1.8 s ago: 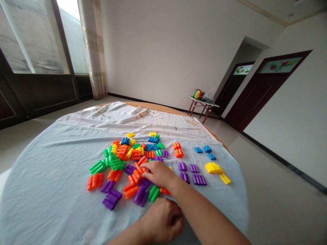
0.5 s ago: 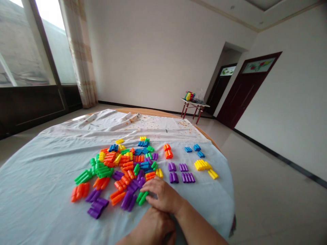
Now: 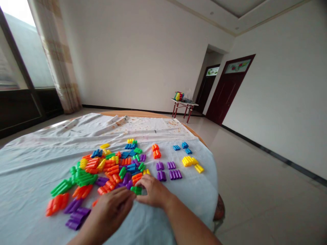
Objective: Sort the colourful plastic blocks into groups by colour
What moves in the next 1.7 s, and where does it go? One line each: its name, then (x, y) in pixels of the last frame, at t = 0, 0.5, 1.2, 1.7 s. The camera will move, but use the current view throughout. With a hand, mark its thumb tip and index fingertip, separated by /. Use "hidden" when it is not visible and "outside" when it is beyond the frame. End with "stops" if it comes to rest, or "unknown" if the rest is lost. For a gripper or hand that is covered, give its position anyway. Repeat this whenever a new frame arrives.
green two-tube block: (136, 191) (129, 204) (117, 209) (117, 209)
green four-tube block: hidden hidden (80, 183) (102, 183)
left hand: (134, 198)/(134, 204) (49, 178)/(56, 173) (47, 184)/(56, 177) (52, 184)/(61, 179)
right hand: (135, 200)/(134, 188) (129, 212)/(129, 196) (90, 191)/(84, 182) (103, 190)/(96, 184)

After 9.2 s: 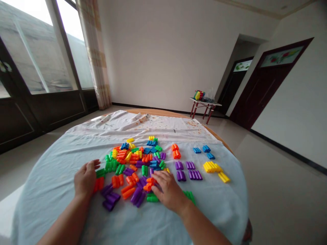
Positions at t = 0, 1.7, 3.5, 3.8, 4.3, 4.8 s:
green four-tube block: hidden (130, 168) (152, 181) (155, 183) (164, 177) (193, 193)
left hand: (94, 163)/(100, 162) (130, 148)/(128, 148) unknown
right hand: (153, 187)/(151, 175) (157, 178)/(153, 176) (158, 182)/(154, 174) (161, 183)/(158, 176) (167, 186)/(164, 171) (201, 201)/(194, 185)

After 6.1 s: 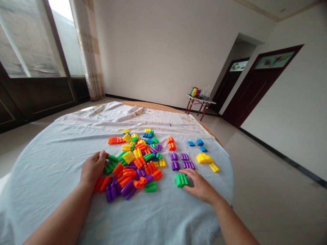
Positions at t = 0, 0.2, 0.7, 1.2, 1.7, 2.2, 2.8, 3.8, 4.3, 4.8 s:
green three-tube block: hidden hidden hidden hidden hidden (123, 153) (124, 154) (153, 170) (194, 171) (195, 179)
orange three-tube block: (140, 182) (140, 182) (140, 182) (139, 186) (142, 195) stops
right hand: (186, 186)/(179, 171) (187, 179)/(182, 165) (159, 171)/(154, 163) (139, 178)/(136, 168) (135, 166)/(130, 160) (136, 158)/(135, 160) (121, 156)/(119, 152) (152, 175)/(151, 163) (197, 177)/(191, 164) (198, 184)/(192, 172)

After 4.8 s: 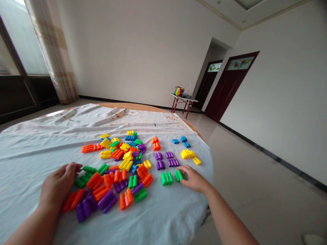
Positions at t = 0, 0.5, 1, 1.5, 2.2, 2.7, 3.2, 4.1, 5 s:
orange ribbed block: (120, 176) (120, 176) (120, 176) (120, 176) (110, 178) (130, 173) (130, 172) (136, 171) (136, 170)
left hand: (75, 166)/(81, 168) (75, 165)/(81, 168) (74, 165)/(81, 169) (74, 165)/(80, 169) (73, 165)/(80, 170) (73, 166)/(80, 170) (86, 167)/(87, 167) (79, 164)/(82, 167) unknown
right hand: (182, 181)/(176, 169) (146, 182)/(141, 173) (130, 178)/(122, 173) (125, 182)/(123, 174) (109, 190)/(107, 182) (135, 173)/(132, 170) (137, 172)/(133, 166) (134, 172)/(133, 164) (139, 175)/(135, 168)

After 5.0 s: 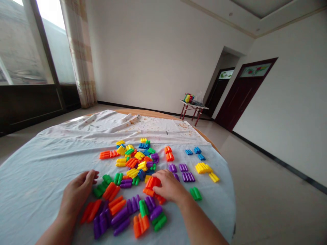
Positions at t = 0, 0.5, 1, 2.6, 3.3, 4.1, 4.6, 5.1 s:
orange ribbed block: (153, 182) (151, 182) (170, 146) (167, 148) stops
orange ribbed block: hidden hidden (156, 185) (150, 185) (153, 179) (155, 179) (171, 152) (170, 155)
right hand: (155, 188)/(151, 179) (152, 187)/(148, 178) (173, 149)/(169, 141) (150, 187)/(148, 180) (157, 184)/(153, 179) (157, 186)/(149, 174) (173, 156)/(169, 150) (173, 158)/(172, 152)

